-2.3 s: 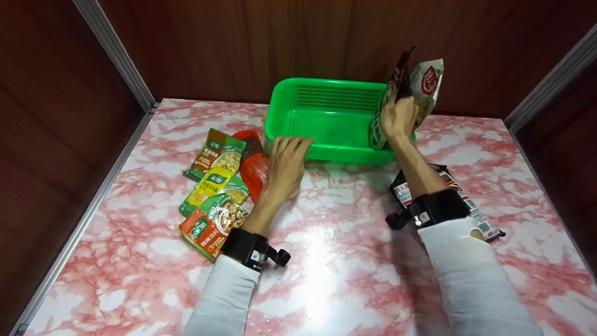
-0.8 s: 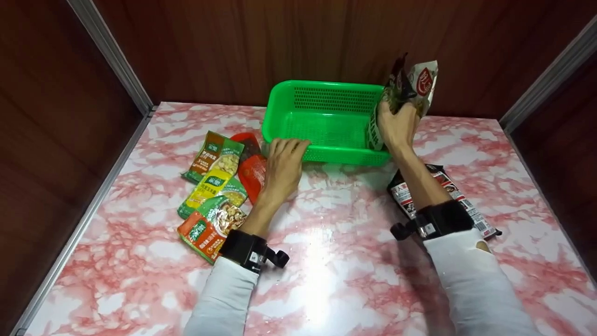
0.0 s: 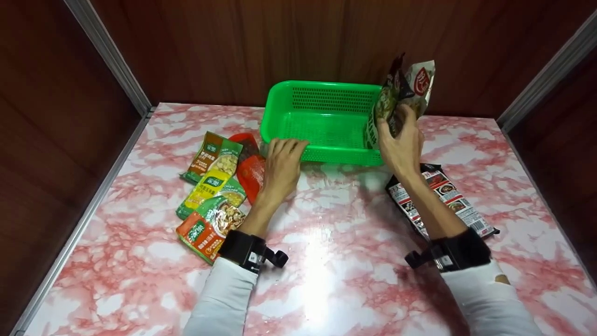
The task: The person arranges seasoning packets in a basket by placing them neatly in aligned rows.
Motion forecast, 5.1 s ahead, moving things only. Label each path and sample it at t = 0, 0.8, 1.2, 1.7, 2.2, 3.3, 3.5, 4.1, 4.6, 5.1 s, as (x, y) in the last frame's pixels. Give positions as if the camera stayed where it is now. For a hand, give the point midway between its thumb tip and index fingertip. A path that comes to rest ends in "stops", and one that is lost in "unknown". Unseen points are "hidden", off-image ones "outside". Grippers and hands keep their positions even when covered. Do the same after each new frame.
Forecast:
dark red fish seasoning bag: (444, 203) (444, 203) (444, 203) (444, 203) (436, 210) (440, 213) (441, 213) (434, 211) (415, 195) (400, 161)
right hand: (395, 109) (409, 156) (440, 173) (453, 183) (448, 189) (451, 188) (451, 187) (439, 182) (430, 167) (417, 140)

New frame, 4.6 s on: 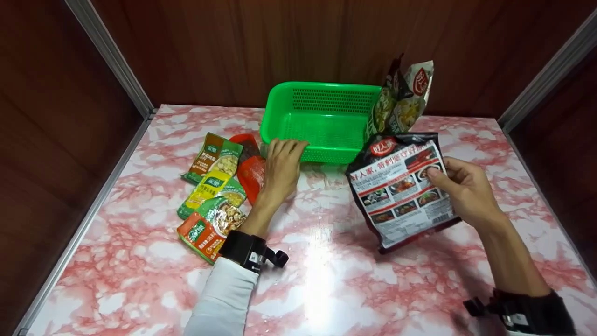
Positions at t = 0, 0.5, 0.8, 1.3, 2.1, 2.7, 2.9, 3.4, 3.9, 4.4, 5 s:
dark red fish seasoning bag: (401, 190) (380, 155) (376, 132) (382, 124) (384, 121) (384, 121) (384, 121) (384, 121) (382, 120) (369, 110) (372, 110)
left hand: (310, 144) (309, 144) (309, 144) (313, 131) (338, 133) (366, 156) (367, 156) (368, 154) (366, 152) (353, 140) (337, 130)
right hand: (429, 167) (415, 140) (412, 125) (418, 121) (420, 119) (420, 119) (419, 120) (418, 119) (417, 119) (419, 110) (380, 134)

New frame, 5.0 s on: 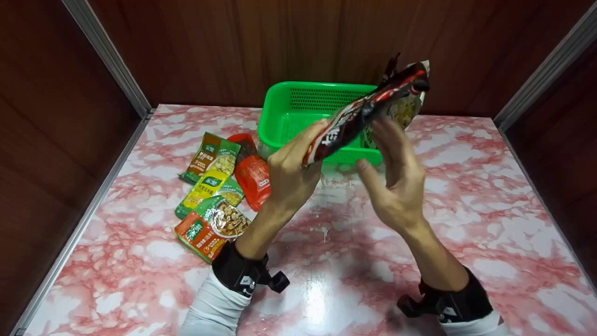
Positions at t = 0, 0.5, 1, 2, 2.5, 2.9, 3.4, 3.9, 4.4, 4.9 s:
dark red fish seasoning bag: (366, 112) (372, 128) (377, 136) (378, 136) (382, 134) (393, 127) (418, 117) (423, 115) (422, 112) (421, 110)
left hand: (331, 129) (339, 133) (350, 141) (352, 144) (351, 142) (365, 149) (354, 151) (324, 136) (311, 141) (306, 142)
right hand: (373, 135) (361, 147) (383, 138) (397, 137) (400, 136) (412, 133) (442, 124) (449, 122) (446, 119) (446, 116)

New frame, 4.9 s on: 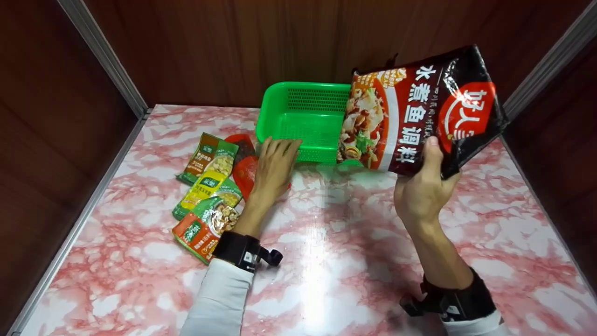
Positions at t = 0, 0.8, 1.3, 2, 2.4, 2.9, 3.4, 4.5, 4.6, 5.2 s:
dark red fish seasoning bag: (418, 114) (418, 111) (410, 95) (383, 71) (373, 73) (366, 82) (365, 90) (362, 99) stops
right hand: (442, 120) (439, 118) (421, 105) (397, 85) (384, 79) (380, 68) (375, 75) (371, 91) (370, 92) (368, 95)

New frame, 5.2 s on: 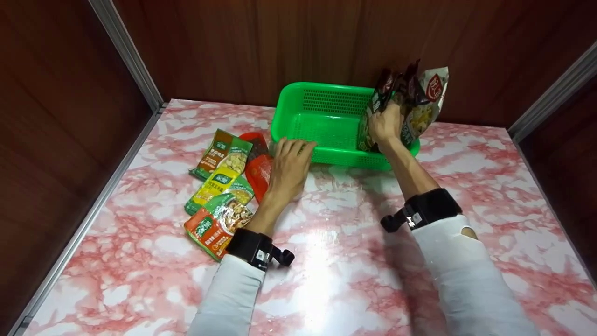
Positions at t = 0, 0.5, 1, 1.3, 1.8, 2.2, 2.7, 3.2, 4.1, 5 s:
right hand: (385, 99) (382, 107) (376, 115) (380, 113) (379, 116) (380, 123) (385, 111) (388, 113) (389, 127) (381, 144)

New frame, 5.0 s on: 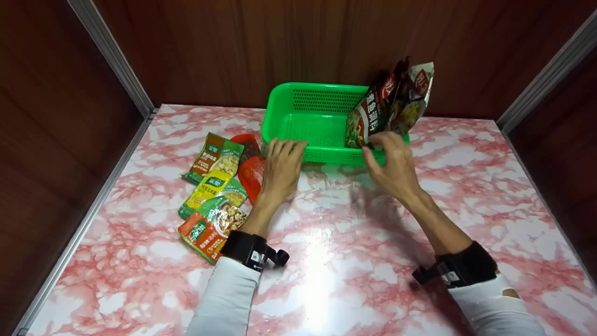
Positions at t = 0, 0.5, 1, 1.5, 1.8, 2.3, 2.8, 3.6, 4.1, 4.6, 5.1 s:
red pouch with clear window: (251, 169) (251, 169) (251, 169) (251, 169) (251, 169) (251, 169) (263, 171) (256, 166) (252, 159) (242, 135) (279, 125)
left hand: (310, 144) (310, 144) (310, 144) (306, 141) (283, 138) (264, 159) (264, 158) (255, 157) (251, 151) (244, 130) (280, 121)
right hand: (370, 141) (357, 147) stops

